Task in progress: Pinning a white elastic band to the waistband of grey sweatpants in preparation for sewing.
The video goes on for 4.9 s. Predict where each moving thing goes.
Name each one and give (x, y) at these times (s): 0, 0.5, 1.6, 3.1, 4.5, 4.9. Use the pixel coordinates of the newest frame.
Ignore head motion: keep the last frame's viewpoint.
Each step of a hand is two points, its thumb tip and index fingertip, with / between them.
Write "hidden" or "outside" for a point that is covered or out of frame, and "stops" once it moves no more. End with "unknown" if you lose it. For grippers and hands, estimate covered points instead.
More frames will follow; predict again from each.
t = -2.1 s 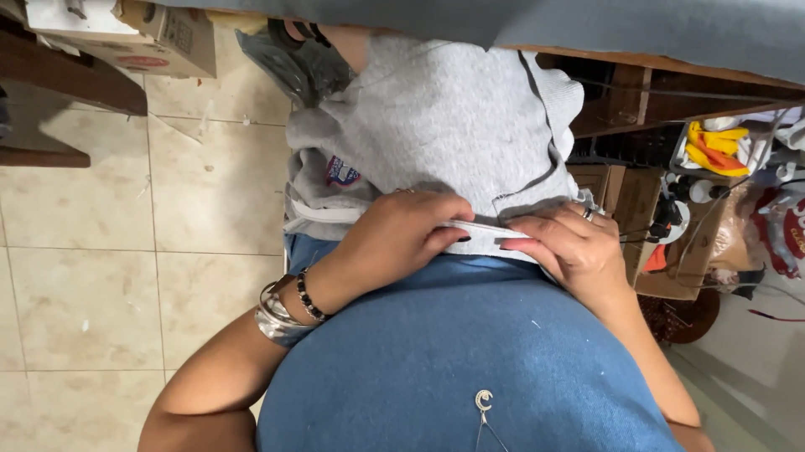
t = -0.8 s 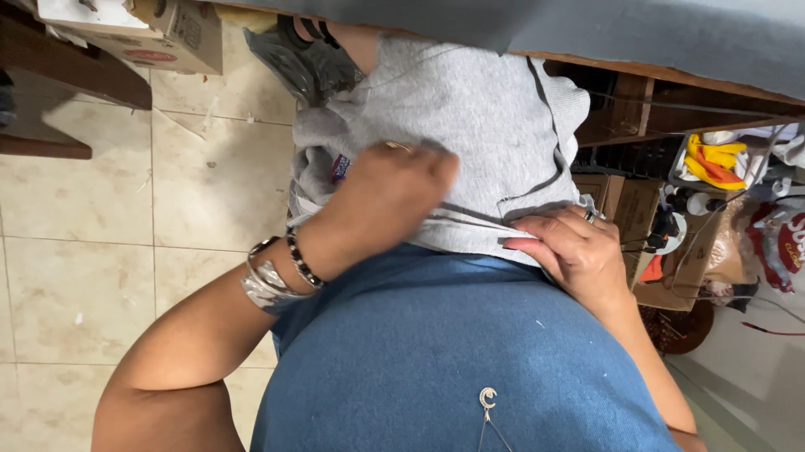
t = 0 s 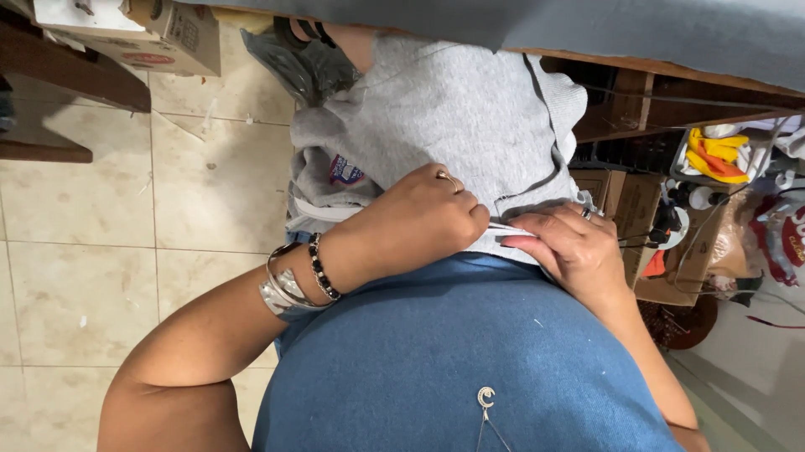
white elastic band: (493, 227) (489, 225) (475, 225) (419, 212) (435, 215) (443, 217)
left hand: (459, 205)/(455, 225) (461, 206)/(461, 215) (462, 200)/(442, 218) (397, 155)/(377, 168) (422, 197)/(417, 200) (425, 189)/(418, 205)

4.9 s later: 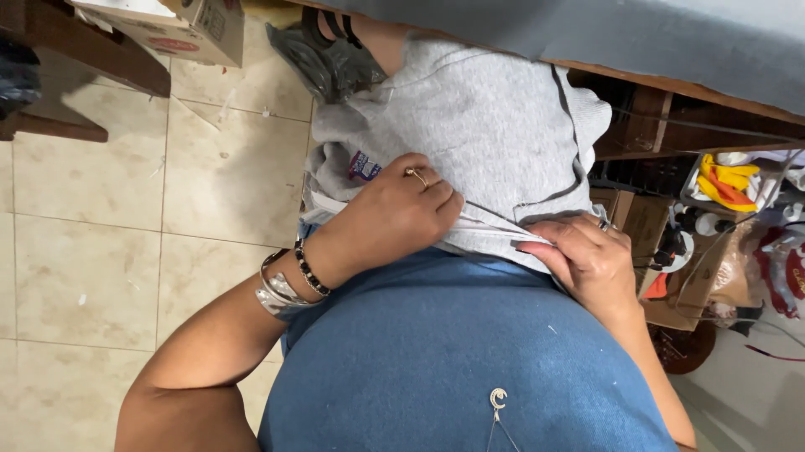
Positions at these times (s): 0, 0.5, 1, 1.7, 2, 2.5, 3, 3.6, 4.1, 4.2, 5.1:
white elastic band: (465, 220) (441, 212) (464, 220) (448, 215) (435, 210) (466, 220) (469, 220) (453, 214) (460, 216) (468, 220) (433, 209)
left hand: (452, 190)/(442, 205) (428, 164)/(403, 176) (461, 205)/(453, 206) (448, 195)/(440, 193) (413, 171)/(385, 181) (468, 205)/(461, 204) (470, 201)/(459, 206) (439, 189)/(447, 188) (456, 202)/(453, 196) (465, 203)/(461, 201) (381, 155)/(385, 152)

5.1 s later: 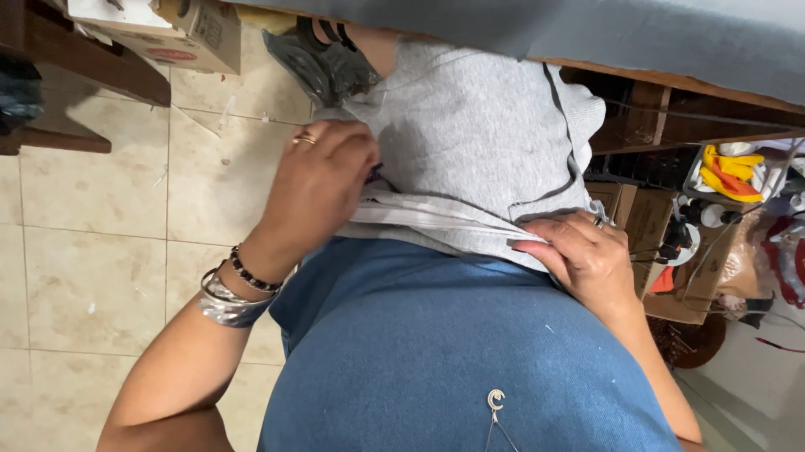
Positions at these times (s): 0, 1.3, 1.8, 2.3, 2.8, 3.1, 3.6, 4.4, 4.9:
white elastic band: (428, 211) (486, 225) (472, 224) (430, 213) (464, 223) (497, 228) (492, 231) (482, 231) (484, 232)
left hand: (373, 159)/(377, 156) (477, 217)/(474, 212) (464, 202)/(471, 204) (324, 167)/(337, 155) (433, 232)/(449, 198) (483, 235)/(496, 210) (477, 234)/(480, 224) (449, 227)/(457, 230) (451, 225)/(455, 228)
right hand: (515, 246)/(523, 232) (514, 246)/(525, 231) (513, 245)/(523, 230) (512, 245)/(521, 231) (518, 250)/(530, 233) (521, 249)/(528, 229) (516, 251)/(521, 226) (502, 242)/(501, 224) (503, 239)/(505, 227)

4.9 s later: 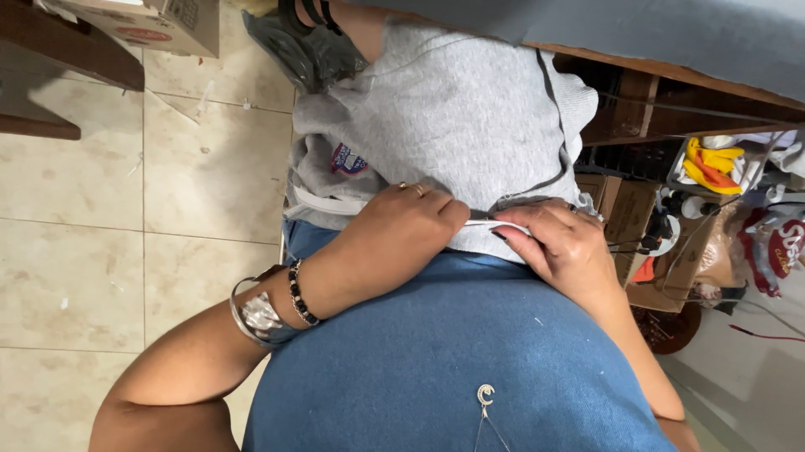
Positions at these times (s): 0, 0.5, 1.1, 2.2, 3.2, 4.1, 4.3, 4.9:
grey sweatpants: (447, 132) (447, 132) (449, 134) (465, 138) (458, 151) (439, 178) (441, 169) (449, 149)
white elastic band: (475, 222) (475, 224) (477, 223) (487, 219) (511, 219) (471, 226) (382, 211) (371, 190)
left hand: (442, 216)/(446, 218) (469, 227)/(465, 209) (466, 224)/(468, 215) (467, 223)/(473, 217) (515, 223)/(524, 216) (479, 232)/(486, 228) (480, 227)/(487, 223) (490, 209)/(494, 201)
right hand: (495, 229)/(496, 218) (493, 239)/(496, 219) (493, 236)/(498, 223) (522, 239)/(525, 216) (543, 226)/(542, 214) (510, 231)/(503, 225) (589, 186)/(583, 184) outside

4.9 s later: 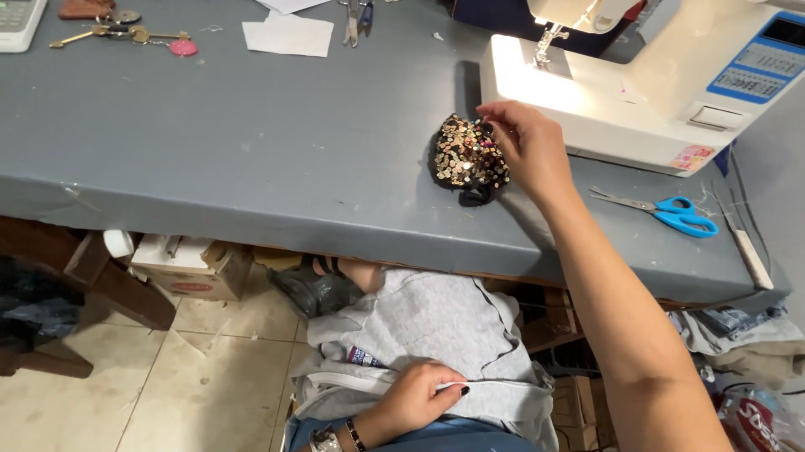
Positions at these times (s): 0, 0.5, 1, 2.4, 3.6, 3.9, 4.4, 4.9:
white elastic band: (371, 382) (375, 380) (376, 381) (374, 379) (458, 389) (453, 394) stops
sewing pin: hidden (477, 128) (485, 136) (481, 130) (491, 389) (484, 397) (481, 402) (477, 403)
right hand: (499, 130)/(481, 116) (481, 130)/(478, 129) (496, 129)/(484, 136) (490, 128)/(481, 129) (501, 387)/(498, 386) (490, 396)/(496, 397) (489, 403)/(496, 403) (485, 403)/(492, 406)

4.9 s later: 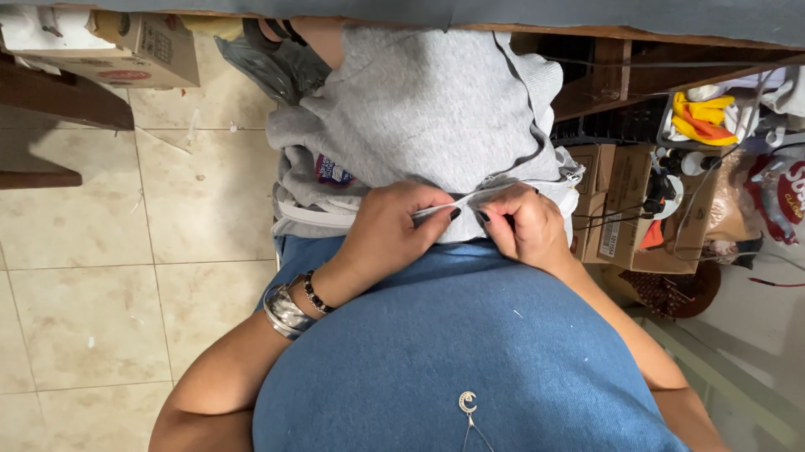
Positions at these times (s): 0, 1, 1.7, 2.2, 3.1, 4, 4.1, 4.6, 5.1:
white elastic band: (440, 207) (444, 205) (447, 208) (448, 208) (442, 213) (434, 216) (433, 213) (325, 214) (326, 215)
left hand: (454, 212)/(455, 201) (455, 211)/(457, 206) (454, 211)/(458, 207) (459, 212)/(462, 207) (454, 218)/(460, 209) (449, 219)/(461, 214) stops
right hand: (485, 209)/(495, 211) (485, 205)/(491, 206) (485, 203)/(490, 208) (482, 207)/(487, 210) (483, 210)/(483, 209) (484, 214)/(481, 214) (480, 214)/(478, 215) stops

